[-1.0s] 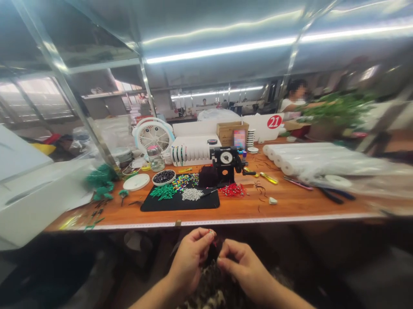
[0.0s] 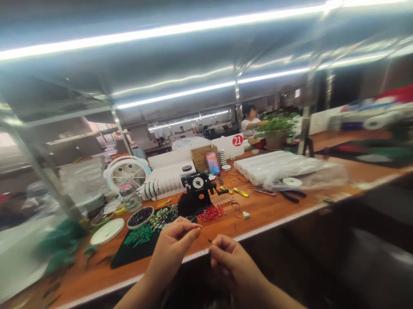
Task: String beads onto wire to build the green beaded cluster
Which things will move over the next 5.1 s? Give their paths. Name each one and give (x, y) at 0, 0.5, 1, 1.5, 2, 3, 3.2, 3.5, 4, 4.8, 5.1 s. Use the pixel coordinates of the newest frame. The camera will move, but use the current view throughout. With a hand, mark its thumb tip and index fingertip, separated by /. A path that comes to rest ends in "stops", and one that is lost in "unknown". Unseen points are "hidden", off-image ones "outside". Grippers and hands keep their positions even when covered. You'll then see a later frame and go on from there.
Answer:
thin wire strand with red bead: (208, 239) (224, 230) (234, 234) (231, 239) (215, 256) (205, 284) (206, 290) (206, 293) (208, 284) (206, 277) (200, 280)
left hand: (199, 228)/(201, 232) (203, 222)/(205, 226) (222, 245)/(220, 227) (221, 245)/(221, 231) (211, 239)/(208, 249) (209, 284)/(208, 296) (209, 289)/(206, 302) (209, 294)/(206, 305) (206, 292)/(204, 296) (206, 282)/(205, 293) (202, 281)/(201, 286)
right hand: (211, 247)/(217, 254) (226, 239)/(231, 247) (237, 241)/(238, 252) (236, 248)/(235, 258) (218, 265)/(220, 273) (205, 282)/(211, 283) (206, 293)/(211, 290) (205, 297)/(212, 295) (207, 267)/(216, 278) (203, 259)/(213, 271) (202, 280)/(201, 280)

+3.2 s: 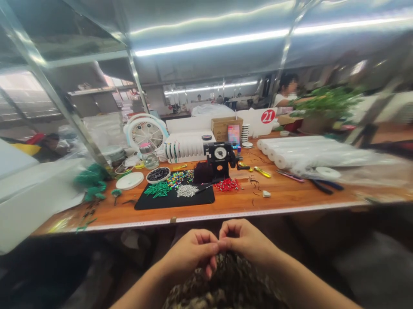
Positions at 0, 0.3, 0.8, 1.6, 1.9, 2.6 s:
thin wire strand with red bead: (218, 243) (218, 245) (221, 239) (219, 234) (213, 234) (214, 233)
left hand: (223, 244)/(217, 252) (223, 247)/(217, 254) (219, 245)/(217, 248) (220, 237)/(217, 245) (215, 236)/(212, 239) (218, 234)/(213, 239)
right hand: (219, 245)/(223, 244) (217, 248)/(223, 248) (223, 227)/(229, 236) (220, 220)/(225, 230) (215, 235)/(212, 235) (215, 234)/(212, 237)

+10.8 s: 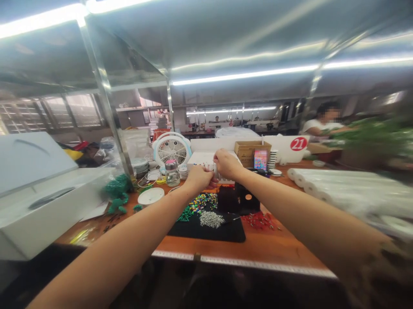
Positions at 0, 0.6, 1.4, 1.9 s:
left hand: (215, 175)/(216, 177) (215, 184)/(216, 184) (213, 180)/(214, 181) (215, 188)/(215, 190)

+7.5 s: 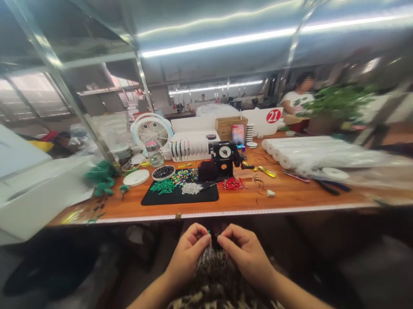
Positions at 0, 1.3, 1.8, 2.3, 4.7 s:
green beaded cluster: (124, 189) (124, 189) (124, 189) (124, 189) (165, 206)
thin wire strand with green bead: (210, 234) (193, 265) (183, 263) (175, 262) hidden
left hand: (212, 236)/(208, 240) (184, 261)/(185, 266) unknown
right hand: (220, 236)/(226, 249) (220, 253)/(228, 266) unknown

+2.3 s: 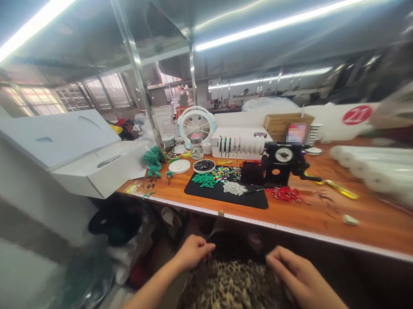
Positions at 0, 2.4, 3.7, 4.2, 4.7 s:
green beaded cluster: (170, 174) (211, 194) (254, 239) (250, 234) (247, 230)
left hand: (220, 244)/(212, 257) (218, 197)/(215, 198) (268, 245)/(261, 254) unknown
right hand: (264, 255)/(275, 276) (274, 250)/(276, 262) (269, 240)/(268, 252) (260, 241)/(260, 247) (267, 240)/(267, 251)

